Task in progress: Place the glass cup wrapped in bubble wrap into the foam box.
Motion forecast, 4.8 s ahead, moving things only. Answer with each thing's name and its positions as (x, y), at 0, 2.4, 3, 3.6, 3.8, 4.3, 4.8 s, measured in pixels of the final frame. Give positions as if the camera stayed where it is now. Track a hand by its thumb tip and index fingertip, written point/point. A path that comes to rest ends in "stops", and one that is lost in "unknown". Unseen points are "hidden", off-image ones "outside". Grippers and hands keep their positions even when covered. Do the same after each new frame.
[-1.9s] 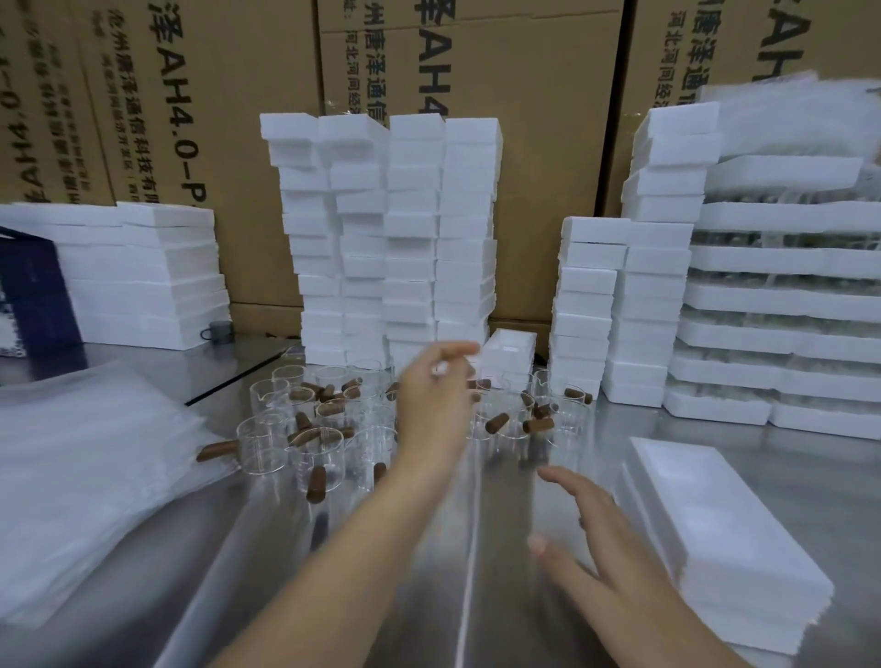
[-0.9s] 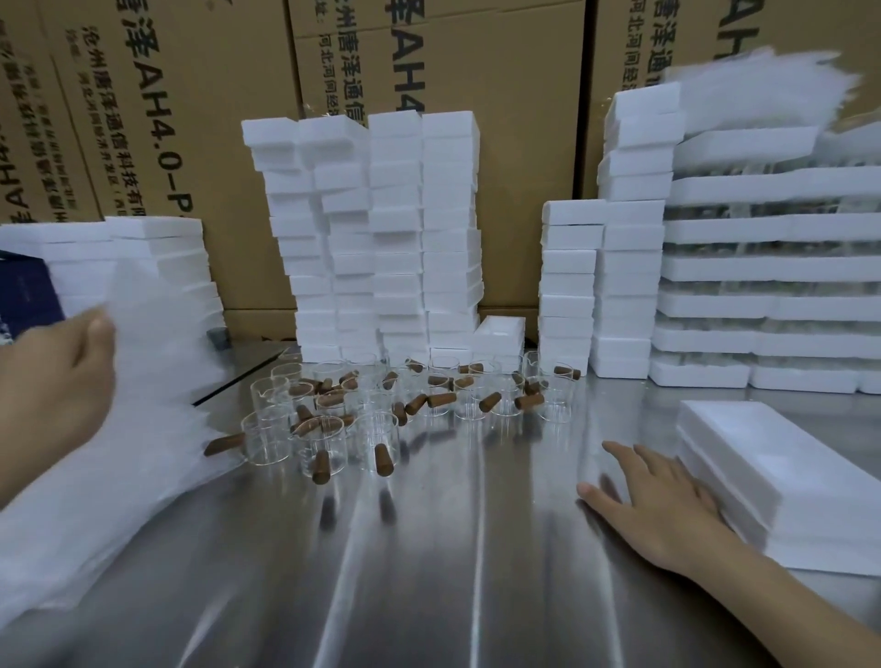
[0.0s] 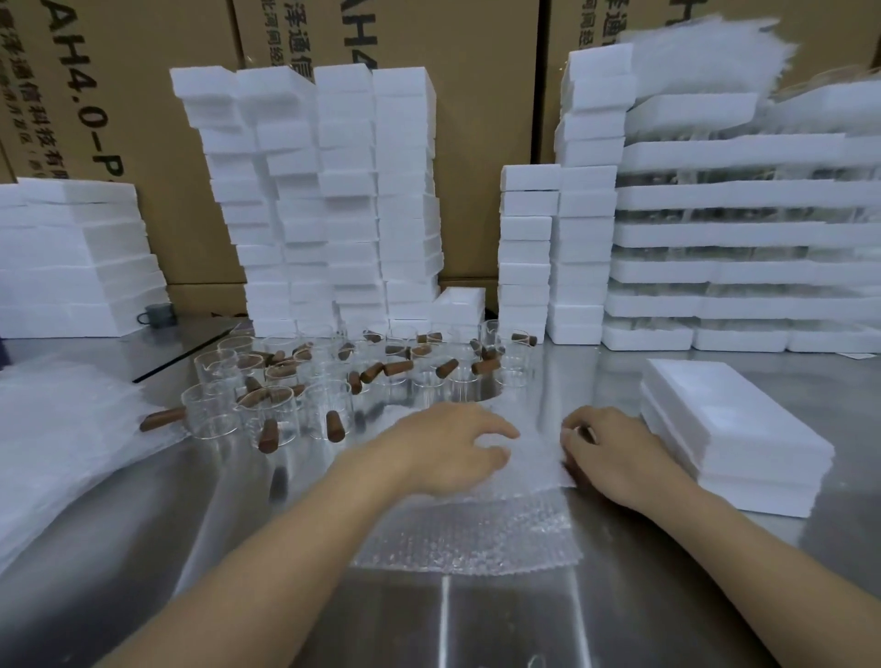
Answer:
glass cup with wooden handle: hidden (481, 330) (473, 320) (476, 326) (481, 324) (474, 317) (491, 313)
left hand: (509, 446)/(519, 430) (485, 384)/(484, 378) (494, 353)/(503, 353) (492, 361)/(503, 359) (488, 362)/(503, 361) (487, 360)/(492, 351) (489, 359)/(505, 368)
right hand: (563, 427)/(561, 431) (507, 361)/(498, 366) (506, 360)/(496, 349) (502, 370)/(492, 358) (496, 374)/(479, 368) (491, 376)/(475, 374) (487, 375)/(463, 398)

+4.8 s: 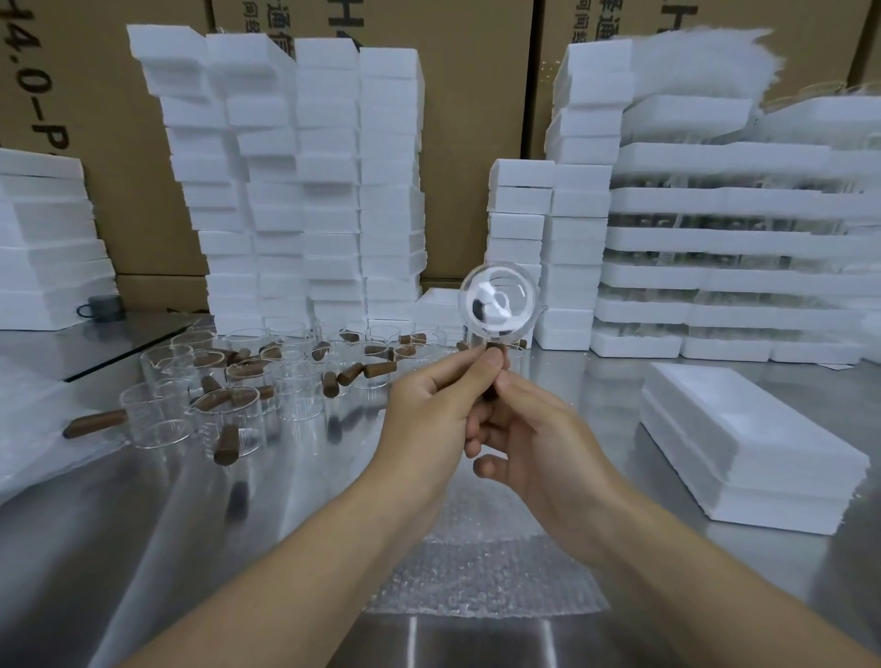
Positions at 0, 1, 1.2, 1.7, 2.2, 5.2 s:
bubble wrap bag: (475, 496) (475, 496) (457, 476) (485, 456) (465, 400) (523, 396)
glass cup with wooden handle: (498, 303) (497, 314) (571, 299) (550, 312) (496, 353) (469, 370)
left hand: (495, 355)/(512, 367) (494, 366)/(520, 379) (547, 472)/(521, 433) (489, 404)/(494, 417) (415, 343)/(425, 344) (489, 347)/(466, 310)
right hand: (491, 374)/(464, 400) (523, 346)/(498, 369) (564, 329)/(538, 345) (551, 342)/(528, 358) (519, 373)/(517, 409) (545, 436)/(525, 424)

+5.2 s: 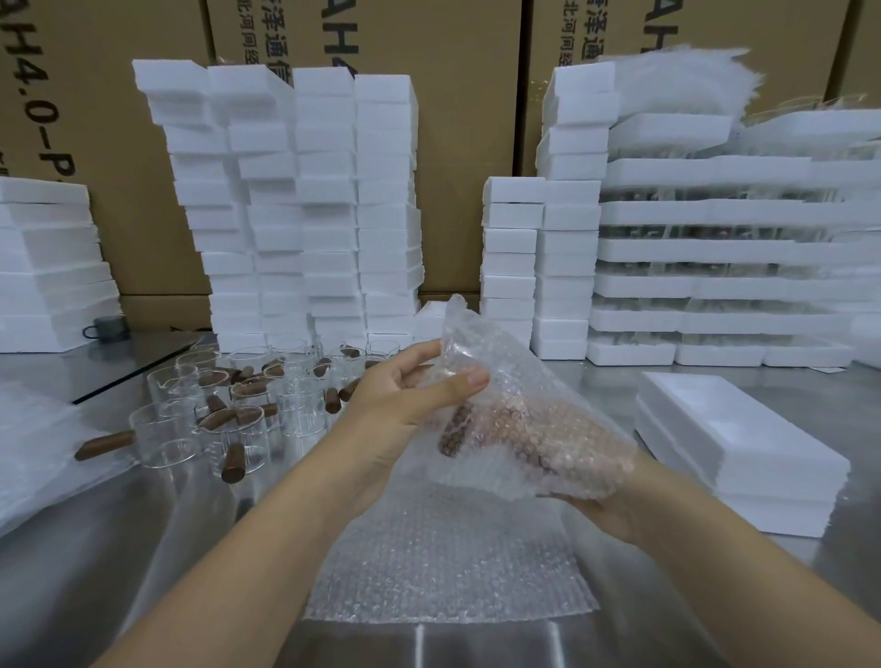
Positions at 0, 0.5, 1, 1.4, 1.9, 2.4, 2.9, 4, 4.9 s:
bubble wrap bag: (516, 410) (511, 405) (507, 405) (482, 389) (488, 402) (489, 391) (478, 411) (463, 429) (457, 449)
glass cup with wooden handle: (465, 386) (455, 388) (458, 396) (438, 381) (457, 398) (464, 398) (459, 415) (453, 429) (453, 442)
left hand: (482, 365)/(460, 328) (478, 369)/(456, 335) (477, 358)/(461, 338) (431, 338)/(436, 338) (461, 356)/(471, 363) (468, 357)/(490, 369) (460, 366)/(503, 400) (465, 366)/(472, 374) (477, 378)/(480, 381)
right hand: (541, 447)/(521, 436) (507, 417)/(493, 401) (521, 416)/(505, 401) (601, 305)/(562, 311) (505, 388)/(507, 351) (508, 393)/(495, 361) (491, 428)/(492, 360) (479, 419)/(490, 397) (488, 448)/(491, 473)

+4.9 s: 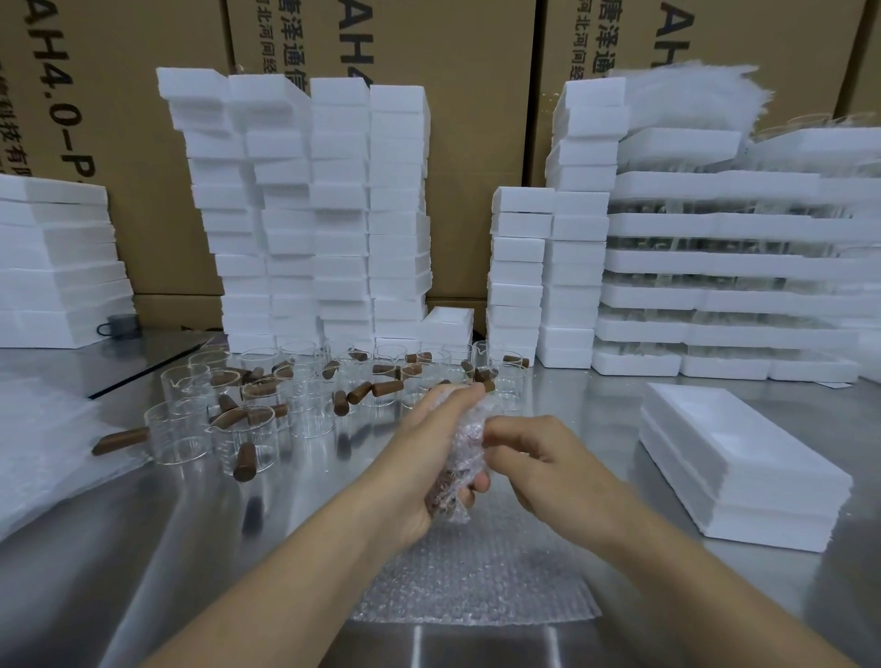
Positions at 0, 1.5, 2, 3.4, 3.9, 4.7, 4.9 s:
white foam box half: (743, 446) (743, 446) (743, 446) (755, 440) (704, 437) (497, 477) (501, 475)
bubble wrap bag: (464, 455) (462, 414) (462, 416) (423, 382) (416, 369) (426, 373) (466, 389)
glass cup with wooden handle: (460, 448) (455, 413) (452, 420) (413, 384) (407, 377) (415, 379) (453, 392)
left hand: (484, 385)/(487, 388) (480, 382)/(449, 385) (470, 374)/(466, 404) (443, 376)/(402, 342) (431, 358)/(391, 339) (445, 366)/(403, 340) (487, 396)/(446, 354)
right hand: (494, 454)/(497, 479) (491, 431)/(499, 425) (490, 416)/(488, 374) (662, 435)/(639, 373) (609, 436)/(589, 375) (506, 431)/(504, 403) (529, 434)/(534, 426)

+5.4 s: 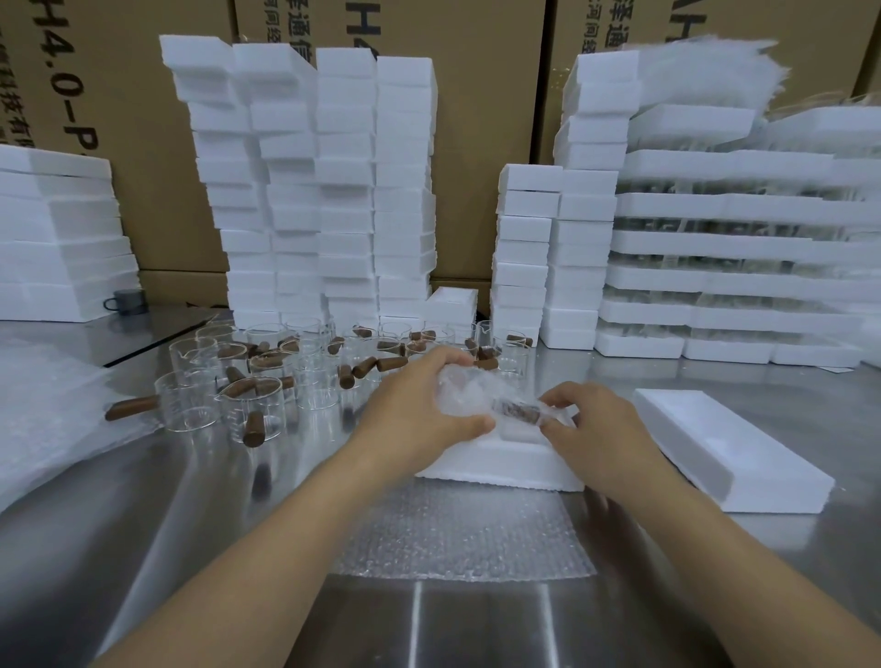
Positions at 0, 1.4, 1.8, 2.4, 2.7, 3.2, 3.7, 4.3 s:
white foam box half: (731, 450) (663, 383) (527, 340) (513, 360) (515, 389) (509, 406) (505, 407) (498, 394)
glass cup with wooden handle: (471, 395) (468, 414) (468, 414) (468, 414) hidden hidden hidden hidden
left hand: (495, 417)/(472, 360) (416, 349)/(436, 373) (462, 331)/(444, 298) (459, 367)/(442, 306) (450, 405)/(446, 337) (448, 419)/(447, 355) (444, 390)/(442, 353) (439, 374)/(447, 371)
right hand: (538, 412)/(534, 401) (636, 397)/(615, 372) (560, 355)/(547, 341) (594, 333)/(572, 360) (581, 372)/(574, 388) (575, 395)/(557, 400) (566, 388)/(552, 396) (564, 380)/(559, 363)

